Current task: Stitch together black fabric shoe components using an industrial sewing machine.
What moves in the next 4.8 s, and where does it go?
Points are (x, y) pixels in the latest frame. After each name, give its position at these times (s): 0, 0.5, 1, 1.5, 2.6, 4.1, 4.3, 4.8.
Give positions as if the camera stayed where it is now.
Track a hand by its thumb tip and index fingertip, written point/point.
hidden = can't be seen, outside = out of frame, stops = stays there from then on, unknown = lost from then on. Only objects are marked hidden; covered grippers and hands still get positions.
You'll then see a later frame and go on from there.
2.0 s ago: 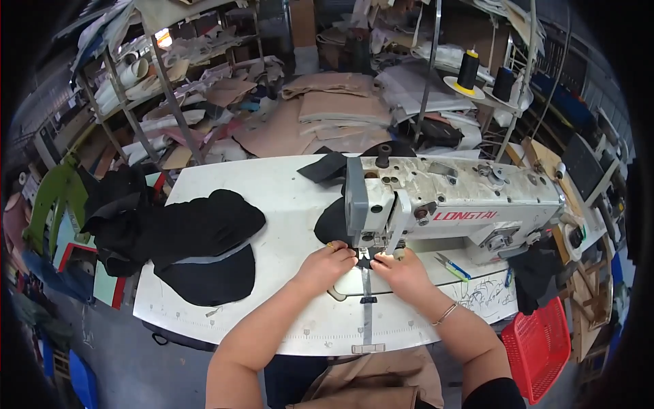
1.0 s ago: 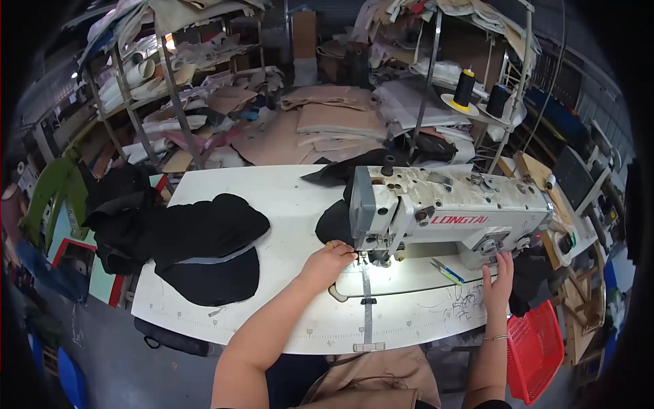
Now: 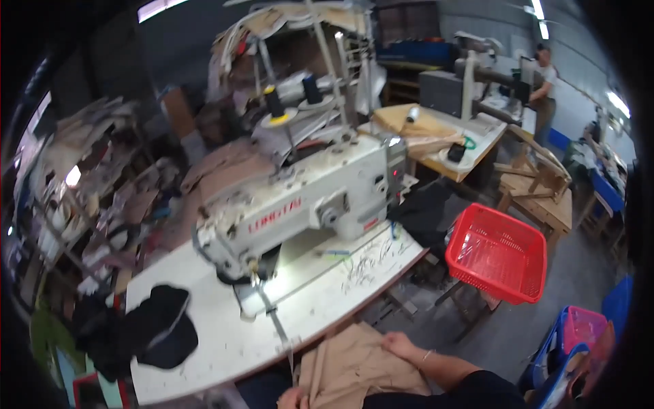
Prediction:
narrow curved black fabric piece: hidden hidden hidden hidden (421, 217) (378, 271) (405, 241) (341, 297)
left hand: (304, 398)/(306, 389) (340, 394)/(342, 391) (317, 369)/(314, 364) (308, 383)/(307, 365) (166, 315)/(160, 308) (329, 319)/(330, 287) (387, 263)/(385, 236) (338, 298)/(333, 291)
right hand: (387, 340)/(389, 342) (432, 348)/(435, 344) (329, 371)/(320, 366) (361, 372)/(365, 367) (431, 217)/(433, 202) (407, 275)/(400, 268) (409, 280)/(406, 273) (351, 327)/(347, 309)

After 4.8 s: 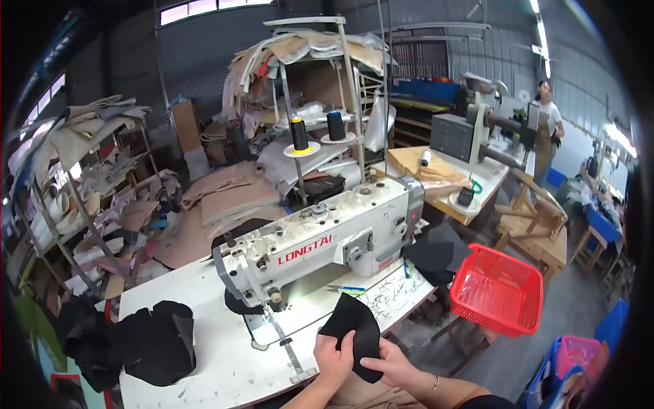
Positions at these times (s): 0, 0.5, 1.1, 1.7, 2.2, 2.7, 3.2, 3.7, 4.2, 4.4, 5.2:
narrow curved black fabric piece: (354, 332) (345, 341) (331, 342) (351, 354) (399, 358) (488, 367) (524, 367) (499, 363) (331, 345) (306, 335) (320, 345)
wide black fabric shoe panel: (156, 337) (156, 337) (156, 337) (156, 337) (156, 335) (159, 333) (159, 336) (160, 359) (284, 369) (275, 365) (272, 362)
left hand: (351, 333)/(346, 327) (337, 341)/(334, 332) (328, 344)/(323, 338) (347, 354)/(338, 356) (170, 326)/(159, 321) (160, 336)/(156, 323) (154, 336)/(147, 323) outside (274, 338)/(270, 333) (267, 331)/(264, 324) (261, 330)/(270, 324)
right hand: (363, 361)/(358, 344) (358, 364)/(348, 347) (360, 357)/(356, 349) (368, 341)/(381, 319) (425, 334)/(425, 323) (517, 331)/(519, 324) (532, 325)/(527, 322) (495, 317)/(493, 316) (298, 314)/(297, 317) (285, 319)/(288, 313) (288, 321)/(294, 313)

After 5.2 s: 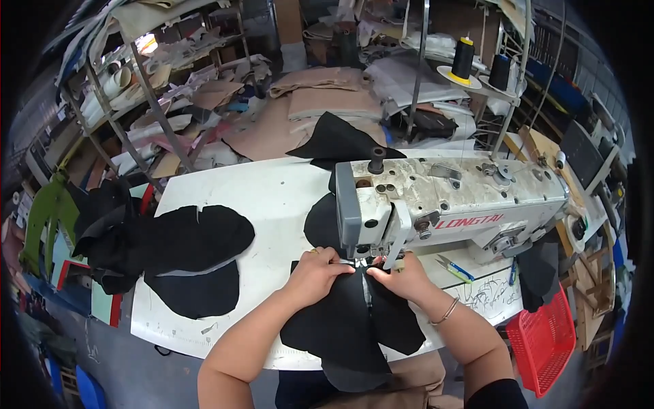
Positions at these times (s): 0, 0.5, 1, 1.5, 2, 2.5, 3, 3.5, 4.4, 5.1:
narrow curved black fabric piece: (394, 317) (394, 316) (397, 315) (393, 314) (392, 314) (391, 305) (391, 305) (391, 305) (406, 269) (388, 308)
wide black fabric shoe panel: (335, 322) (334, 323) (333, 324) (335, 322) (332, 322) (325, 320) (329, 319) (328, 324) (353, 338) (322, 322)
left hand: (337, 274)/(351, 272) (336, 272)/(350, 270) (335, 273)/(350, 271) (335, 270)/(350, 267) (335, 268)/(351, 266) (331, 268)/(346, 264) (337, 263)/(350, 261) (336, 271)/(345, 266) (339, 349)/(352, 340) (355, 353)/(375, 336)
right hand: (371, 273)/(381, 264) (370, 268)/(376, 259) (369, 268)/(377, 260) (369, 264)/(383, 255) (368, 266)/(384, 250) (426, 275)/(431, 261) (493, 268)/(504, 258) (484, 279)/(507, 256) (430, 269)/(424, 257) (389, 310)/(386, 303)

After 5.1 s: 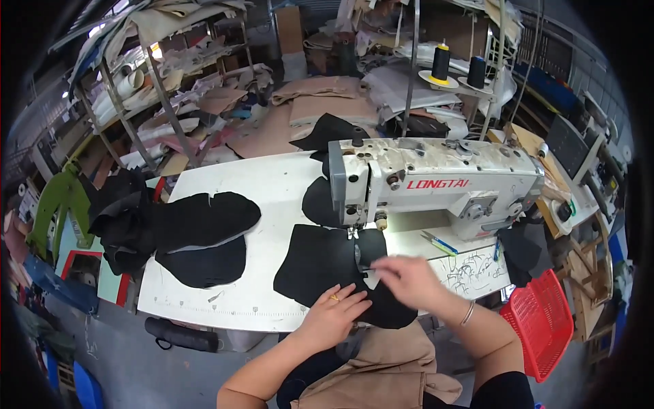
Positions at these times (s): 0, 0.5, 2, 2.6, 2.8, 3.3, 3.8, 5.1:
narrow curved black fabric piece: (379, 276) (383, 273) (378, 264) (380, 263) (378, 265) (377, 268) (377, 261) (371, 252)
wide black fabric shoe panel: (319, 268) (321, 268) (320, 255) (320, 238) (323, 237) (325, 238) (325, 230) (333, 218)
left hand: (351, 322)/(368, 304) (355, 327)/(370, 312) (357, 313)/(366, 299) (356, 292)/(364, 279) (349, 296)/(358, 285) (345, 299)/(357, 288) (348, 289)/(361, 281) (335, 265)/(346, 261)
right hand: (380, 275)/(377, 269) (375, 312)/(367, 301) (376, 288)/(367, 280) (382, 262)/(372, 256) (387, 260)/(374, 251) (379, 269)/(370, 262) (379, 260)/(372, 254) (378, 242)/(364, 235)

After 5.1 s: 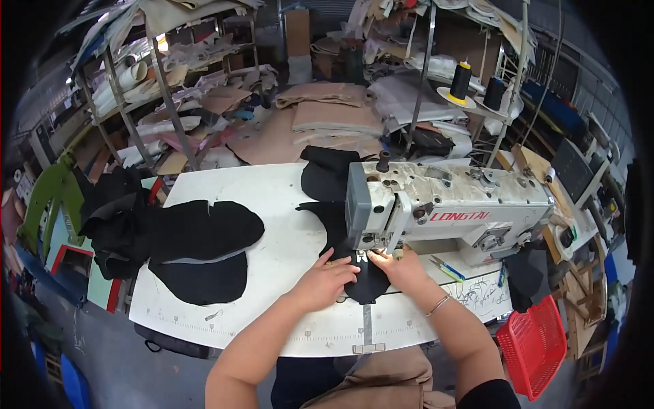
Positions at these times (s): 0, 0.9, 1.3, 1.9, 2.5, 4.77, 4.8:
narrow curved black fabric piece: (375, 272) (377, 272) (374, 269) (374, 265) (380, 260) (381, 268) (381, 268)
wide black fabric shoe panel: (338, 237) (338, 236) (340, 247) (341, 259) (338, 261) (335, 249) (335, 250)
left hand: (338, 286)/(350, 282) (342, 285)/(354, 280) (319, 256)/(330, 241) (356, 204)/(360, 197) (356, 300)/(360, 279) (339, 262)/(343, 256) (341, 263)/(344, 256)
right hand: (382, 263)/(369, 255) (388, 262)/(373, 255) (398, 275)/(380, 261) (373, 293)/(365, 284) (370, 267)/(370, 262) (352, 377)/(353, 375) (353, 381)/(354, 378)

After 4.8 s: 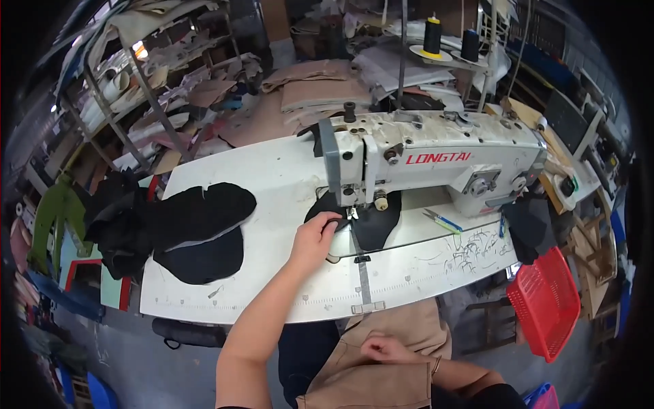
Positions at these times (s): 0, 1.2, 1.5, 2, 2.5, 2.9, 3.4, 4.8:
narrow curved black fabric piece: (376, 226) (382, 216) (384, 215) (383, 214) (383, 215) (376, 212) (366, 215) hidden
wide black fabric shoe panel: (327, 213) (327, 217) (327, 217) (326, 218) (325, 218) (322, 207) (321, 199) (321, 187)
left hand: (334, 224)/(337, 218) (344, 254)/(351, 248) (346, 254)/(354, 247) (343, 251)/(353, 242) (340, 254)/(349, 247) (338, 245)/(347, 236) (338, 238)/(345, 229) (332, 224)/(342, 215)
right hand: (363, 348)/(364, 345) (376, 254)/(369, 249) (377, 253)/(371, 248) (376, 249)/(367, 244) (378, 252)/(368, 246) (377, 245)/(368, 239) (377, 237)/(371, 233) (502, 224)/(511, 207)

